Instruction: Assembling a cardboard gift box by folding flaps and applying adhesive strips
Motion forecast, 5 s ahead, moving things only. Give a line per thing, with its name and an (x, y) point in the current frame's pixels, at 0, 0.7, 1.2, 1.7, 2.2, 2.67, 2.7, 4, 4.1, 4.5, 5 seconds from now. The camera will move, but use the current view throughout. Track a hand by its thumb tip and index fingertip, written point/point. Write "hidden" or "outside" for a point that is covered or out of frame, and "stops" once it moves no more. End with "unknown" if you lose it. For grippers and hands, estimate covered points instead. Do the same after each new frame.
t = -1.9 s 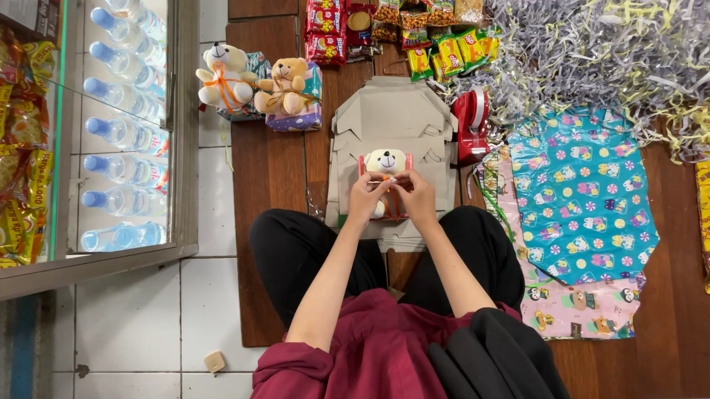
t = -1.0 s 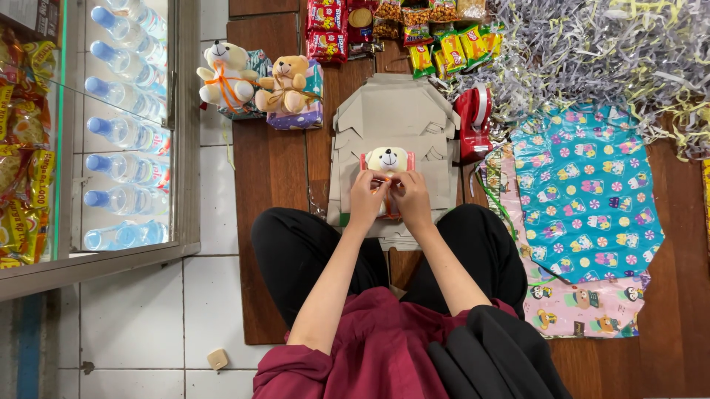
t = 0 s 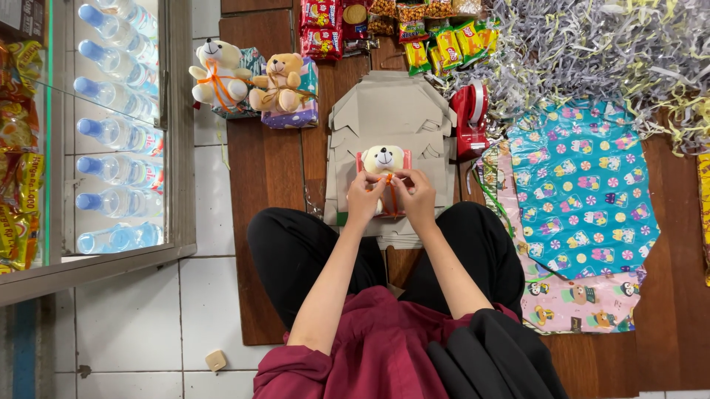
left hand: (387, 182)/(382, 181) (385, 192)/(380, 191) (383, 195)/(377, 194) (384, 198)/(377, 194) (379, 198)/(374, 194) (406, 219)/(410, 198) (408, 224)/(414, 201) (391, 201)/(384, 204) (386, 200)/(382, 201) stops
right hand: (392, 178)/(395, 175) (397, 175)/(399, 174) (400, 173)/(401, 172) (403, 174)/(403, 171) (402, 180)/(404, 172) (407, 179)/(406, 173) (408, 178)/(407, 173) (392, 185)/(389, 192) stops

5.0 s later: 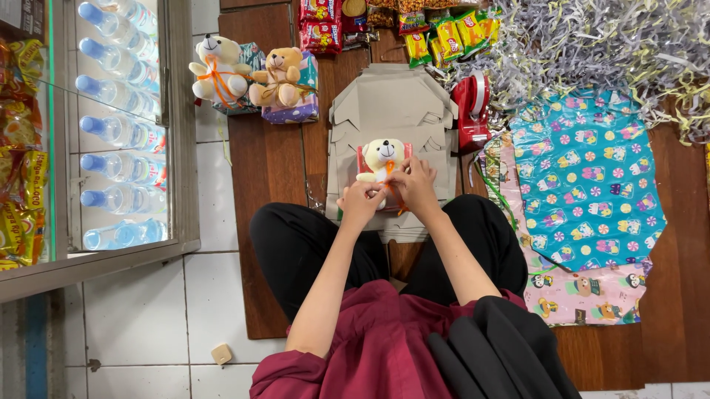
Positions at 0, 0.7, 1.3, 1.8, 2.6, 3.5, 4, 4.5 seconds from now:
left hand: (387, 191)/(384, 191) (381, 187)/(377, 188) (393, 178)/(387, 178) (388, 178)/(384, 177) (386, 172)/(383, 165) (388, 169)/(384, 170) stops
right hand: (388, 179)/(392, 183) (398, 174)/(397, 172) (398, 170)/(402, 176) (394, 168)/(394, 172) (390, 176)/(399, 175) (392, 175)/(395, 176) (401, 171)/(396, 170) (387, 177)/(395, 169)

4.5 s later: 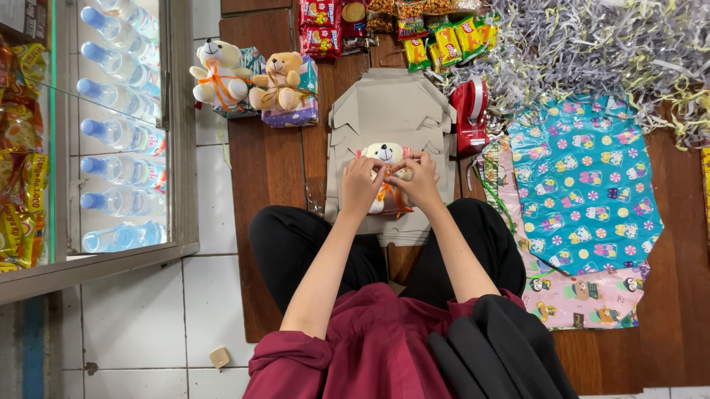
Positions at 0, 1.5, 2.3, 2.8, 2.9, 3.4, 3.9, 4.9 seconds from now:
red gift box with white teddy bear and orange ribbon: (385, 178) (385, 179) (386, 177) (394, 145) stops
left hand: (387, 168)/(380, 171) (385, 169)/(381, 168) (358, 190)/(354, 182) (366, 158)/(364, 148) (367, 158)/(366, 148) (392, 162)/(384, 160) (385, 148)/(380, 147) (382, 146)/(375, 139)
right hand: (385, 180)/(393, 172) (394, 168)/(391, 169) (419, 171)/(410, 177) (430, 143)/(418, 146) (429, 144)/(418, 147) (396, 148)/(394, 149) (394, 149)/(400, 148) (406, 150)/(412, 148)

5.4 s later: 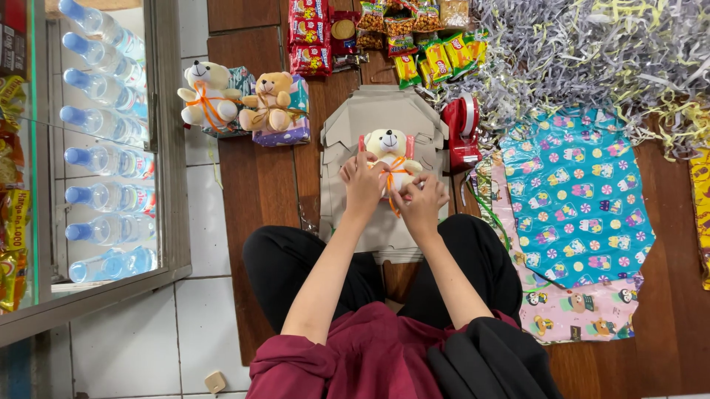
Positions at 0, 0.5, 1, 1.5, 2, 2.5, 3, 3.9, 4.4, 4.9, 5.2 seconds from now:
red gift box with white teddy bear and orange ribbon: (388, 164) (388, 168) (387, 169) (390, 179) (375, 173) (331, 169) (277, 176) (247, 171) (244, 164) stops
left hand: (385, 177)/(383, 175) (350, 187)/(346, 176) (359, 193)/(350, 181) (370, 210)/(361, 195) (351, 202)/(344, 187) (305, 201)/(302, 189) (252, 206)/(249, 192) (230, 198)/(224, 186) (226, 197)/(208, 182) (268, 204)/(273, 186) (333, 208)/(341, 194)
right hand: (393, 190)/(406, 199) (401, 222)/(416, 231) (422, 198)/(424, 186) (419, 204)/(418, 192) (402, 200)/(397, 193) (359, 192)/(358, 187) (307, 200)/(305, 192) (277, 190)/(278, 180) (272, 187)/(274, 173) (327, 187)/(328, 172) (367, 196)/(367, 180)

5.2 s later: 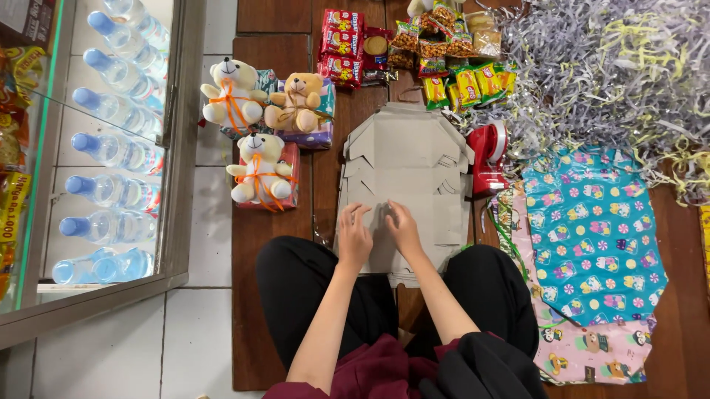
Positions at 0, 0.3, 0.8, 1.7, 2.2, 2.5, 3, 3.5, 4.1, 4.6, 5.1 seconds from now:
left hand: (356, 226)/(367, 212) (365, 235)/(366, 215) (363, 246)/(353, 222) (356, 243)/(353, 224) (400, 251)/(384, 225) (398, 255)/(388, 227) (395, 257)/(411, 231) (396, 254)/(409, 231) stops
right hand: (388, 215)/(389, 199) (427, 229)/(428, 213) (448, 240)/(456, 223) (451, 240)/(456, 232) (425, 256)/(438, 227) (416, 256)/(429, 224) (417, 253)/(421, 226) (416, 226)/(425, 203) (417, 227)/(424, 204) (413, 246)/(421, 224) (419, 250)/(420, 234)

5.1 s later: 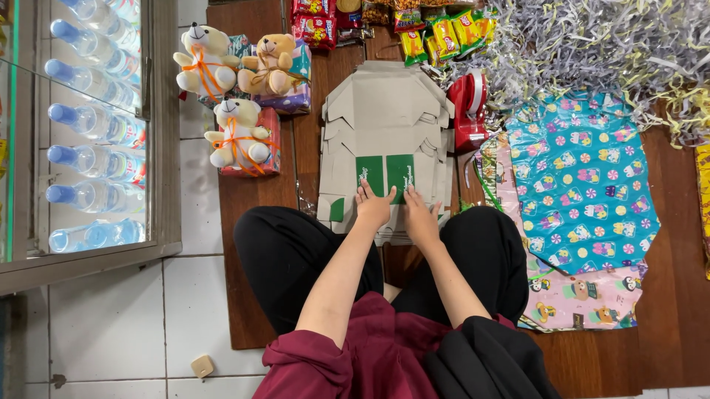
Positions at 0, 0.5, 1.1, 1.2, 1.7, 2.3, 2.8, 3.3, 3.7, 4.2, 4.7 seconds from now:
grey cardboard box blank with green flaps: (386, 149) (385, 148) (388, 149) (388, 150) (389, 148) (387, 142) (400, 134) (393, 131) stops
left hand: (380, 209)/(393, 189) (379, 207)/(392, 189) (382, 216)/(395, 190) (382, 216)/(394, 190) (373, 205)/(377, 180) (366, 181)/(360, 175) (371, 181)/(370, 167) (366, 203)/(373, 175) stops
right hand: (405, 207)/(406, 191) (436, 204)/(428, 203) (424, 212)/(422, 206) (422, 214)/(421, 206) (429, 213)/(429, 208) (421, 185)/(423, 176) (425, 177)/(430, 171) (430, 170)/(428, 161) (447, 192)/(437, 188) (440, 206)/(445, 194) (418, 207)/(418, 196)

